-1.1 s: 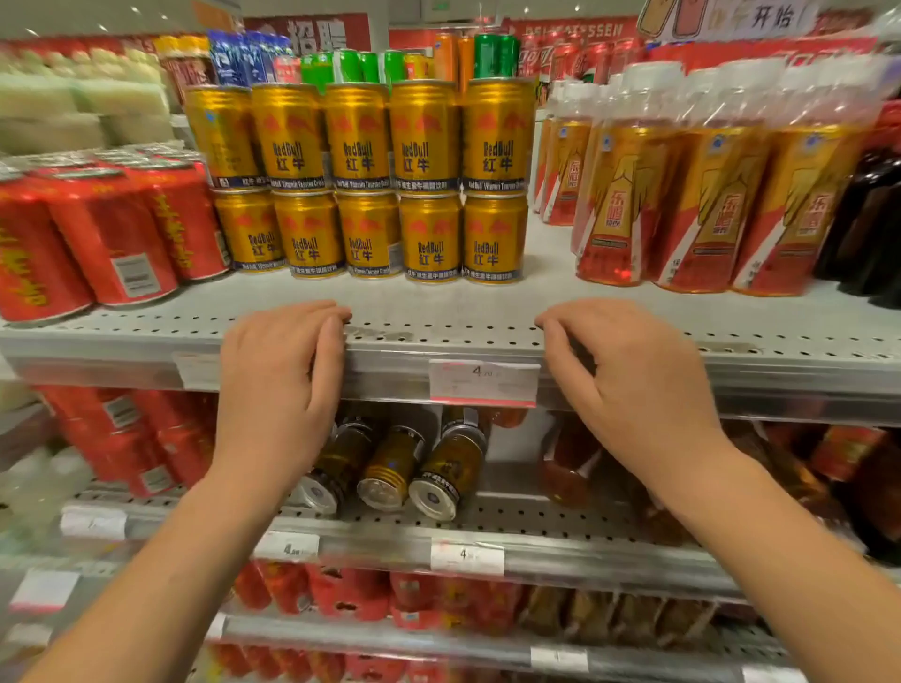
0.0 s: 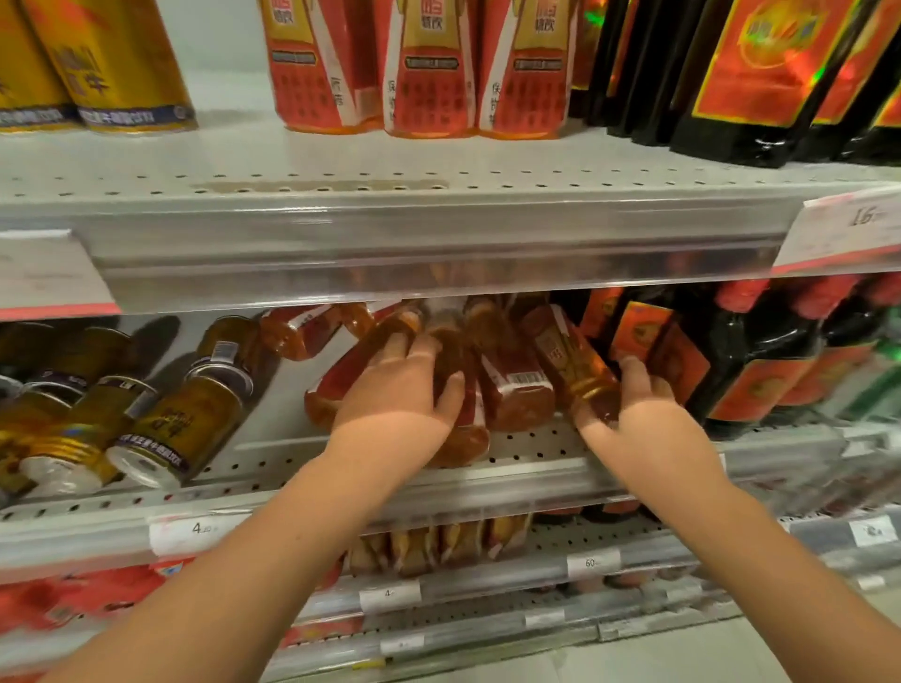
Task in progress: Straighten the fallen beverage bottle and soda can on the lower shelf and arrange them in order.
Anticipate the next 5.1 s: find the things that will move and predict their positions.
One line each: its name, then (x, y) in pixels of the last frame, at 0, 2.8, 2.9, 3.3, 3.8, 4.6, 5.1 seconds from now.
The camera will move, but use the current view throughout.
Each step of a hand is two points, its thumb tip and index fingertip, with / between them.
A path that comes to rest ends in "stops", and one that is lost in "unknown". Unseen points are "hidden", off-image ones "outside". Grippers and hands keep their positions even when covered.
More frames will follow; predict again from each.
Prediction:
orange energy drink bottle: (570, 359) (545, 343) (544, 343) (551, 346) (527, 330) stops
orange energy drink bottle: (507, 369) hidden hidden hidden (509, 326) (509, 326) hidden
orange energy drink bottle: (459, 401) (459, 401) (459, 401) (459, 401) (437, 391) (449, 369) (454, 355)
orange energy drink bottle: (352, 377) (352, 377) (352, 377) (352, 377) (366, 380) (390, 363) (409, 332)
right hand: (578, 408)/(620, 360) (523, 372)/(553, 330) (523, 368)/(548, 331) (542, 372)/(562, 335) (436, 362)/(471, 388) (434, 366)/(462, 359) (438, 393)/(473, 346)

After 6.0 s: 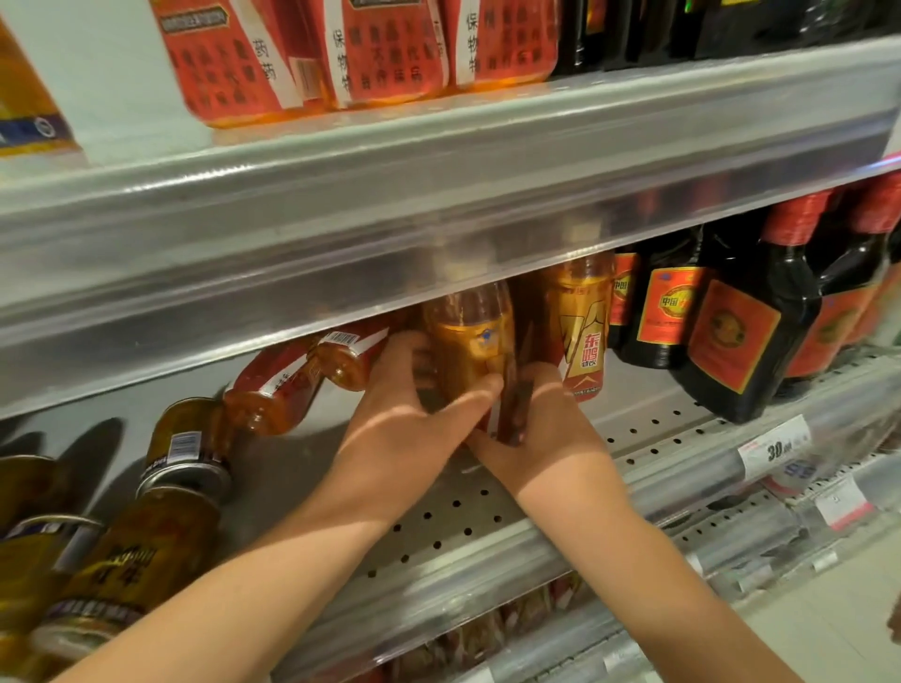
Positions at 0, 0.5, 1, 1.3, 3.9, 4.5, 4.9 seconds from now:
orange energy drink bottle: (472, 352) (486, 350) (501, 346) (509, 342) (527, 339) stops
orange energy drink bottle: (432, 339) (435, 328) (446, 326) (449, 314) (441, 339) hidden hidden
orange energy drink bottle: (275, 387) (275, 387) (275, 387) (275, 387) (303, 399) (356, 374) (347, 384)
orange energy drink bottle: (355, 352) (355, 352) (355, 352) (355, 352) (339, 401) (442, 378) (435, 377)
left hand: (499, 375)/(459, 341) (442, 373)/(434, 330) (457, 350)/(454, 325) (465, 359)/(472, 337) (333, 369)/(340, 353) (357, 397)/(365, 336) (353, 407)/(360, 346)
right hand: (459, 427)/(499, 387) (480, 412)/(518, 410) (497, 402)/(527, 373) (515, 400)/(550, 399) (338, 447)/(374, 342) (430, 440)/(466, 367) (422, 430)/(459, 359)

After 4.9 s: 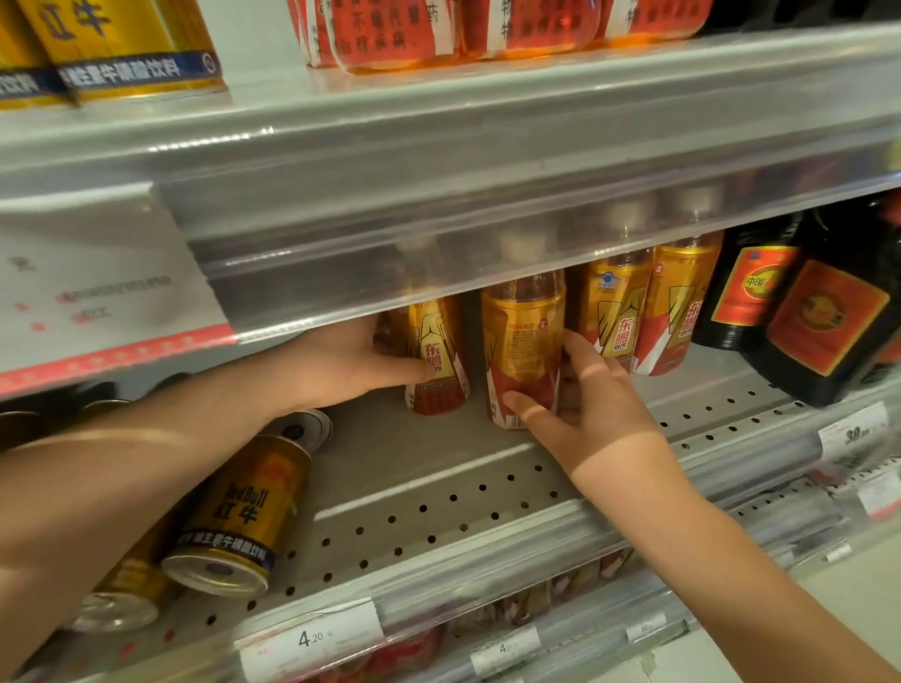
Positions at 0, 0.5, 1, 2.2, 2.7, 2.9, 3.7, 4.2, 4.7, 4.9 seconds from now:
orange energy drink bottle: (432, 348) (432, 341) (424, 341) (479, 327) stops
orange energy drink bottle: (524, 345) (499, 350) (534, 340) (537, 330) (533, 331) (531, 329) (538, 349) stops
gold Red Bull can: (303, 425) (303, 425) (303, 425) (303, 425) (303, 425) (303, 425) (378, 344) (333, 404) (339, 435) (309, 449)
gold Red Bull can: (239, 515) (239, 515) (239, 515) (239, 515) (239, 515) (239, 515) (249, 514) (255, 514) (217, 444) (188, 423)
left hand: (437, 371)/(440, 312) (457, 350)/(442, 307) (437, 354)/(428, 320) (542, 405)/(479, 319) (532, 394)/(488, 326) (532, 396)/(489, 330) (262, 518)/(219, 494) (274, 555)/(233, 507) (248, 466)/(217, 416) (222, 427)/(182, 376)
right hand: (505, 396)/(539, 329) (486, 408)/(531, 342) (488, 397)/(570, 382) (556, 409)/(559, 394) (562, 424)/(543, 425) (557, 433)/(540, 436) (364, 356)/(423, 332) (327, 434)/(376, 363) (322, 457)/(352, 395) (289, 478)/(321, 410)

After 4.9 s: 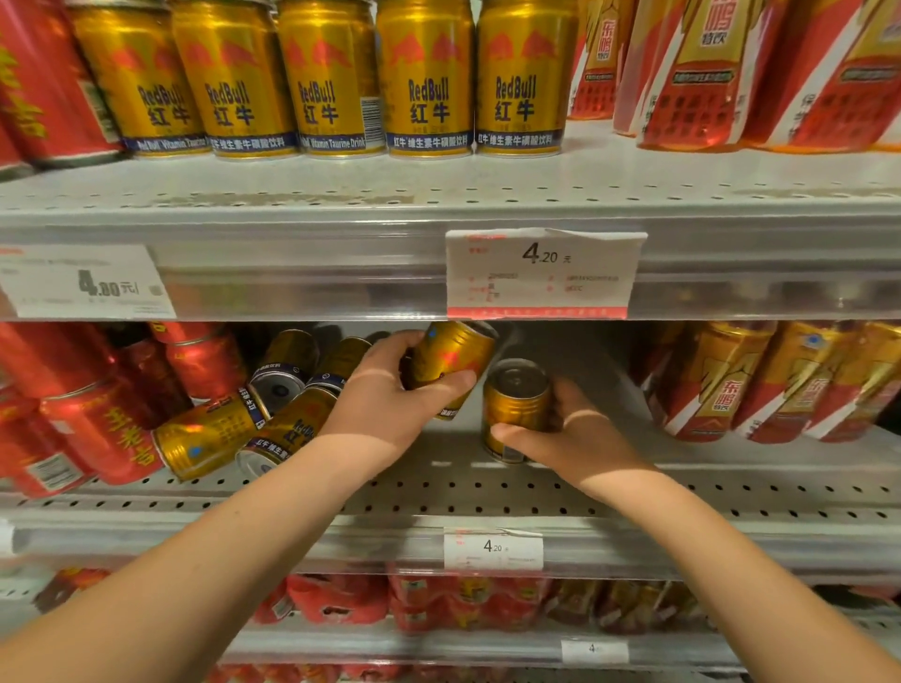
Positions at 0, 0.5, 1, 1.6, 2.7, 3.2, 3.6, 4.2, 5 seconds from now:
gold Red Bull can: (517, 408) (479, 401) (485, 399) (496, 390) stops
gold Red Bull can: (448, 365) (451, 345) (483, 344) stops
gold Red Bull can: (397, 443) (397, 443) (397, 443) (386, 408) (397, 422) (395, 419) (408, 410) (405, 404) (412, 414)
gold Red Bull can: (289, 434) (289, 434) (289, 434) (289, 434) (336, 425) (331, 444) (327, 443) (316, 437) (385, 349)
left hand: (472, 374)/(439, 332) (462, 331)/(452, 303) (496, 345)/(494, 312) (380, 444)/(377, 405) (340, 419)/(292, 383) (329, 442)/(299, 410) (325, 438)/(305, 414) (311, 437)/(296, 416) (400, 353)/(376, 314)
right hand: (492, 426)/(515, 384) (453, 410)/(476, 366) (465, 405)/(488, 360) (440, 445)/(452, 425) (378, 461)/(407, 384) (381, 469)/(417, 382) (397, 418)/(420, 362) (381, 418)/(396, 355) (379, 418)/(433, 371)

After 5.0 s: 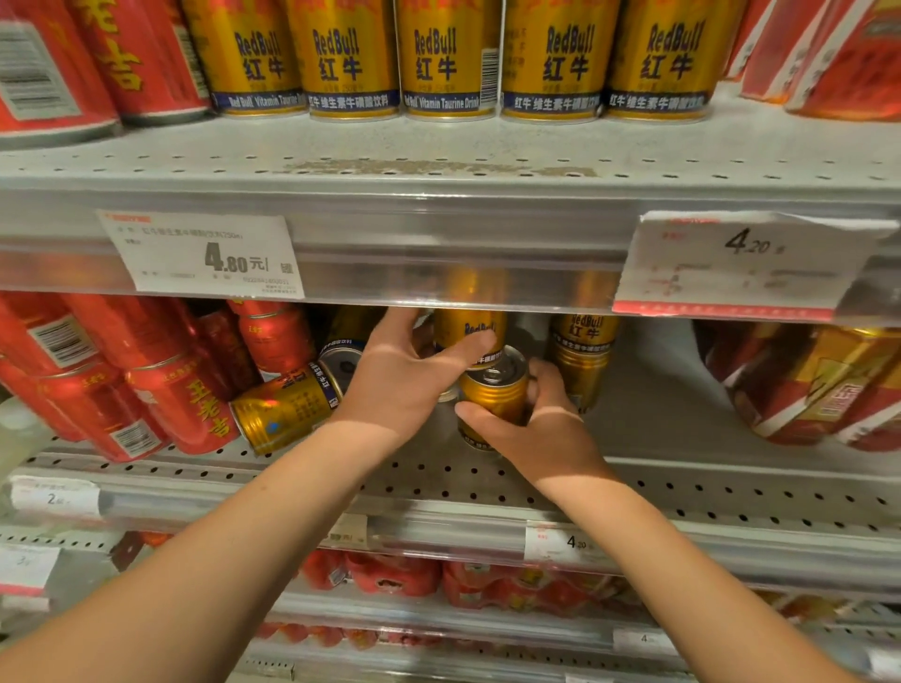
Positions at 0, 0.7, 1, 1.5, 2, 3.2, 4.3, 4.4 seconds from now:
gold Red Bull can: (470, 332) (511, 327) stops
gold Red Bull can: (421, 351) (421, 351) (421, 351) (436, 339) (369, 392) (357, 418) (338, 411) (338, 411)
gold Red Bull can: (346, 345) (346, 345) (346, 345) (346, 345) (346, 345) (346, 345) (409, 345) (414, 345)
gold Red Bull can: (286, 407) (286, 407) (286, 407) (286, 407) (286, 407) (247, 428) (310, 403) (303, 401)
left hand: (490, 338)/(464, 295) (509, 362)/(507, 297) (472, 338)/(502, 308) (463, 368)/(435, 313) (408, 418)/(364, 341) (243, 454)/(216, 380) (314, 435)/(293, 364) (308, 435)/(285, 365)
right hand: (463, 405)/(508, 356) (485, 419)/(521, 373) (489, 417)/(523, 366) (477, 480)/(469, 474) (426, 464)/(439, 499) (360, 438)/(410, 364) (393, 329)/(417, 344) (396, 327)/(420, 337)

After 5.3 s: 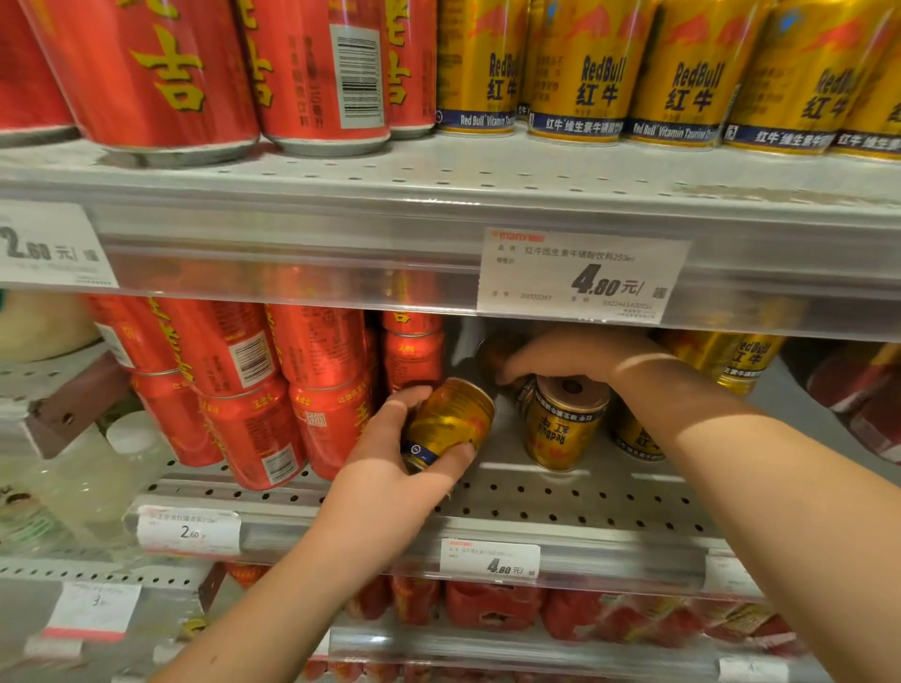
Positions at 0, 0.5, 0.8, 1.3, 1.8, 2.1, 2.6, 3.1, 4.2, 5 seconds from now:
gold Red Bull can: (563, 420) (563, 420) (563, 420) (563, 420) (595, 405) (597, 397) (582, 390) (600, 399) (607, 426) (607, 426)
gold Red Bull can: (504, 359) (513, 335) (584, 386) (660, 462) (670, 457) (668, 457) (687, 464) (690, 466) (615, 353) (619, 352)
gold Red Bull can: (446, 425) (446, 427) (452, 430) (506, 410) (498, 403) (494, 399) (486, 391) (486, 391) hidden (484, 410)
left hand: (471, 450)/(441, 391) (464, 451)/(437, 396) (470, 453)/(446, 399) (533, 428)/(507, 352) (616, 382)/(586, 358) (593, 411)/(567, 354) (593, 426)/(556, 377) (611, 434)/(595, 367) (654, 342)/(600, 301) (500, 444)/(446, 377)
right hand: (492, 373)/(517, 355) (499, 355)/(518, 336) (558, 425)/(590, 324) (624, 494)/(667, 400) (644, 488)/(674, 407) (642, 489)/(674, 405) (661, 489)/(698, 411) (665, 491)/(722, 416) (679, 491)/(657, 439) (614, 495)/(588, 465)

